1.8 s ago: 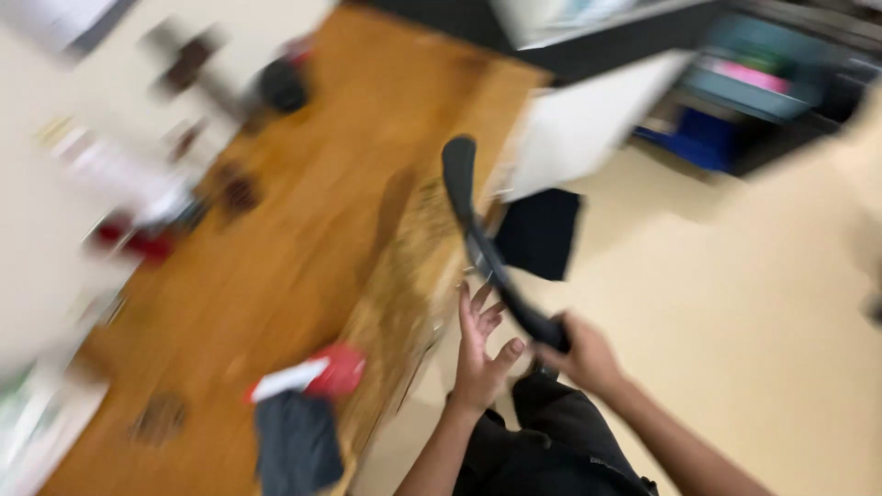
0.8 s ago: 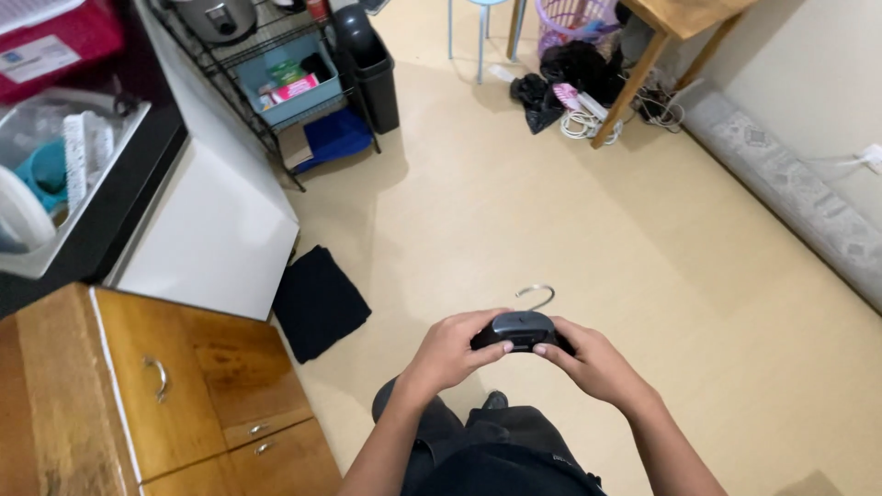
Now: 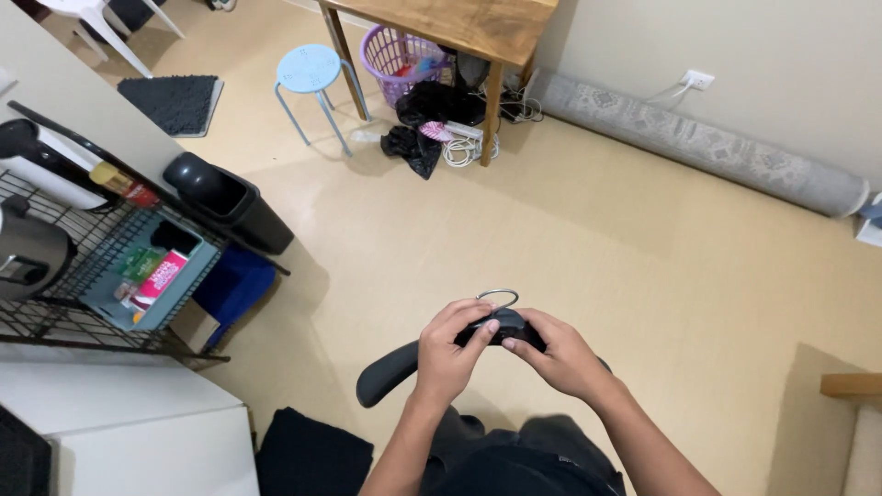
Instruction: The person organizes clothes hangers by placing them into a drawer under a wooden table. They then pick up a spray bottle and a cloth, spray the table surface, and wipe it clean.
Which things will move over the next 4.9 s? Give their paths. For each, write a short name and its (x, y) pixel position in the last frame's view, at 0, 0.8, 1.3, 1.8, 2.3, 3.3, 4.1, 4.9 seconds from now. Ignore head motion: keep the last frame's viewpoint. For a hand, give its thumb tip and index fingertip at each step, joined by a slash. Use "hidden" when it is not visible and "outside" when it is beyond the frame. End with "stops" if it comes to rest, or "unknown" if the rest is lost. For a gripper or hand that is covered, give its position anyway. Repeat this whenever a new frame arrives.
black clothes hanger: (502, 327) (307, 199) (186, 220) (146, 190) (117, 168) (112, 215) (121, 229) hidden
left hand: (494, 323)/(491, 306) (318, 201)/(316, 193) (207, 225)/(193, 217) (180, 237)/(158, 229) (182, 218)/(170, 232) (199, 239)/(185, 263) (212, 244)/(206, 266) (320, 440)/(317, 475)
right hand: (505, 343)/(509, 324) (350, 227)/(344, 214) (247, 240)/(242, 233) (184, 193)/(191, 192) (144, 169)/(147, 171) (123, 210)/(107, 216) (204, 222)/(195, 235) (296, 420)/(284, 443)

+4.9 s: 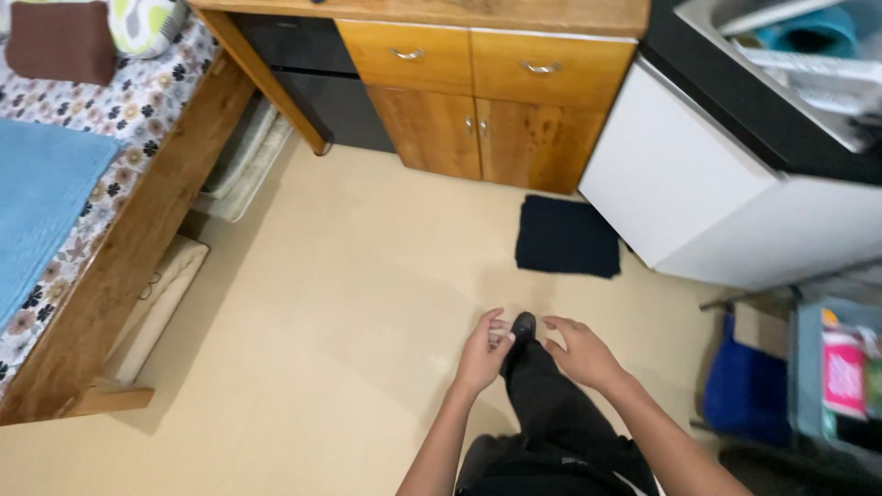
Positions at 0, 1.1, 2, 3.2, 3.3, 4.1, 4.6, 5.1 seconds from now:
black and white bead string: hidden outside outside outside outside outside outside (342, 22)
wooden drawer with white interior: (407, 56) (407, 56) (407, 56) hidden hidden hidden hidden (425, 85)
left hand: (511, 338)/(500, 311) (308, 83)/(305, 74) outside outside outside outside outside (325, 31)/(335, 19)
right hand: (545, 346)/(547, 322) (369, 99)/(378, 94) outside outside outside outside (436, 33)/(429, 41) (433, 81)/(427, 80)

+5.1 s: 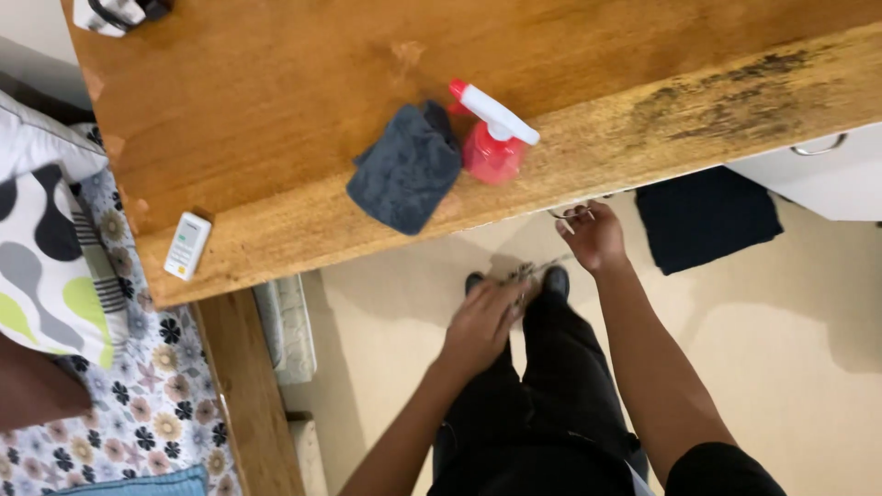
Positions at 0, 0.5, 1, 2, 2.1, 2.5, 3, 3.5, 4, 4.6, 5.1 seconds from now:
black and white bead string: (526, 273) (596, 255) (579, 277) hidden hidden hidden hidden hidden hidden hidden hidden
wooden drawer with white interior: (576, 209) (585, 263) (587, 270) (566, 222) (566, 222) (566, 222) hidden hidden hidden hidden hidden
dark gray cloth: (405, 168) (405, 168) (405, 168) (364, 166) (359, 166) (348, 164) stops
white remote control: (187, 245) (187, 245) (187, 245) (187, 245) (187, 245) (170, 251) (146, 197) (68, 159) (68, 159) (68, 159) (61, 153)
white router wrapped in black cord: (110, 12) (110, 12) (110, 12) (110, 12) (110, 12) (110, 12) (110, 12) (89, 14) (78, 16) (62, 6) (45, 6)
left hand: (516, 310)/(524, 283) (572, 278)/(589, 263) (541, 269)/(539, 257) (385, 202)/(363, 178) (380, 201)/(357, 177) (199, 275)/(171, 251) (184, 208)/(141, 191) (54, 49)/(79, 63) (68, 21)/(86, 29) (38, 14)/(46, 15) (42, 19)/(66, 33)
right hand: (594, 204)/(588, 209) (616, 288)/(599, 288) (627, 311)/(613, 309) (582, 224)/(584, 211) (575, 229)/(580, 211) (422, 287)/(416, 278) (260, 218)/(264, 212) (119, 38)/(145, 22) (116, 46)/(137, 31) (112, 19)/outside (87, 175)/(92, 127)

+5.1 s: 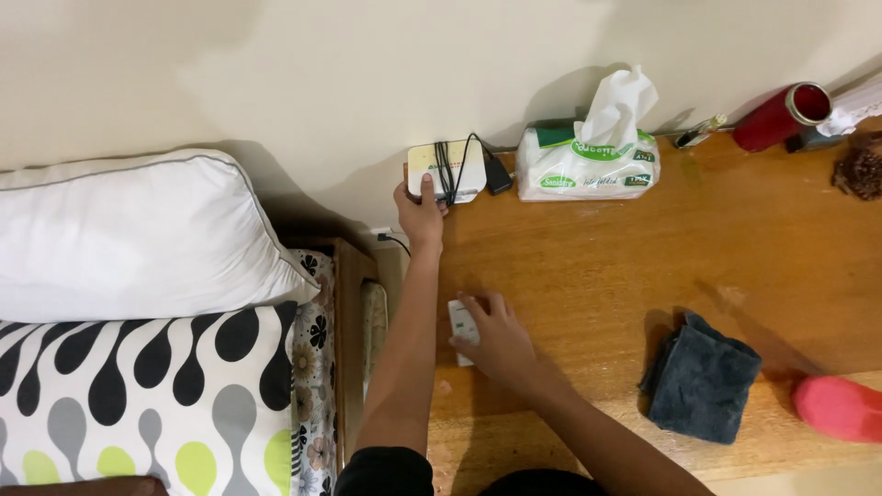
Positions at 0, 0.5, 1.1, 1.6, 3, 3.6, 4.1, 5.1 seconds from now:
dark gray cloth: (701, 379) (701, 379) (701, 379) (701, 379) (720, 353) (733, 374) stops
red spray bottle: (843, 411) (843, 411) (843, 411) (843, 411) (843, 411) (852, 374) (850, 394) (838, 395)
white remote control: (463, 331) (507, 176) (494, 170) (504, 176) (501, 144) stops
white router wrapped in black cord: (446, 171) (445, 174) (447, 177) (453, 176) (436, 139) stops
white and green tissue pack: (588, 164) (588, 164) (588, 164) (588, 164) (588, 164) (588, 164) (597, 134) (587, 130)
left hand: (426, 176)/(415, 180) (424, 177)/(417, 182) (420, 180)/(422, 184) (422, 180)/(421, 180) (769, 422)/(776, 369) (671, 267)/(659, 232) (636, 168)/(642, 139) (611, 171)/(632, 139)
right hand: (453, 344)/(462, 293) (492, 202)/(522, 146) (495, 174)/(503, 145) (507, 202)/(521, 178) outside outside outside (874, 396)/outside

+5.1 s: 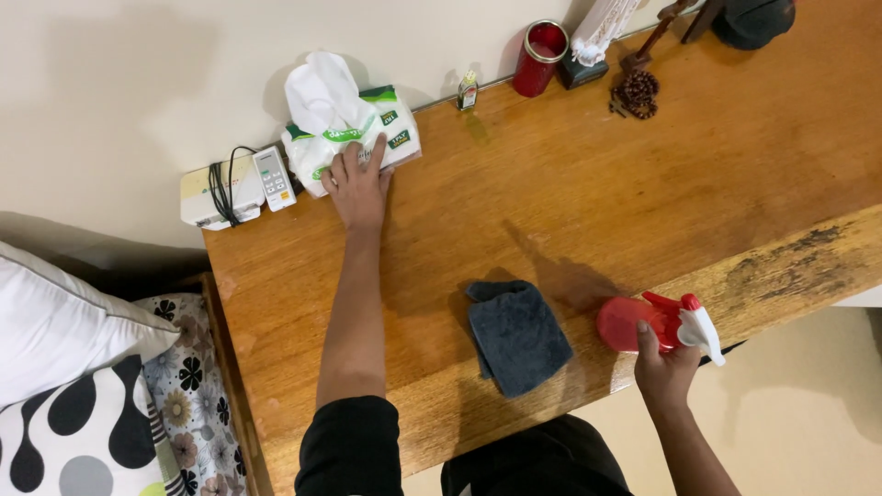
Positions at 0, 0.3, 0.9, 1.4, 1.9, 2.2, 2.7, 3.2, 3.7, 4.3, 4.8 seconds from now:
dark gray cloth: (518, 336) (518, 336) (532, 321) (560, 332) (567, 331) (568, 328) (572, 328) (575, 330) (577, 331) (584, 331) (578, 324)
red spray bottle: (648, 325) (646, 323) (683, 369) outside (828, 418) (835, 408) (830, 399) (830, 413) (817, 408) (861, 390) (875, 386)
left hand: (386, 171)/(382, 139) (393, 174)/(381, 135) (584, 359)/(562, 305) (615, 353)/(581, 319) (621, 346)/(584, 317) (617, 347)/(586, 317) (615, 349)/(585, 319) (616, 350)/(589, 320) (615, 349)/(589, 321) (618, 350)/(593, 321) (605, 337)/(576, 314)
right hand: (643, 322)/(656, 308) (641, 323)/(655, 309) (690, 379)/(704, 337) outside (842, 390)/(841, 371) (849, 378)/(849, 364) (842, 376)/(850, 350) (838, 389)/(840, 361) (821, 387)/(822, 360) outside outside

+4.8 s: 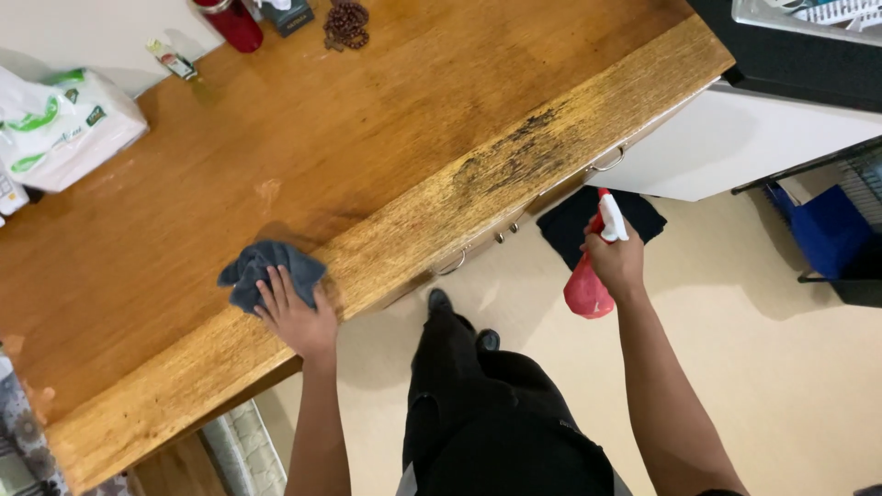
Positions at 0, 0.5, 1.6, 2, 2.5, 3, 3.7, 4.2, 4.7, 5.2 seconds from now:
dark gray cloth: (271, 277) (439, 173) (627, 80) (615, 87) (610, 85) (716, 24) (631, 16) (649, 2) (506, 67) outside
red spray bottle: (594, 273) (600, 250) (702, 164) (550, 232) (530, 287) (556, 240) (577, 181) (475, 186) (482, 155) (513, 108)
left hand: (317, 283)/(279, 267) (474, 212)/(453, 173) (657, 178)/(648, 118) (592, 234)/(541, 215) (565, 288)/(520, 268) (594, 242)/(549, 220) (611, 177)/(561, 163) (512, 186)/(467, 168) (510, 154)/(466, 135) (538, 105)/(488, 91)
right hand: (591, 239)/(592, 219) (590, 220)/(593, 198) (680, 133)/(683, 112) (573, 124)/(567, 88) (590, 107)/(594, 71) (683, 41)/(697, 5) (611, 28)/outside (616, 23)/outside (498, 94)/(490, 65) (516, 27)/outside

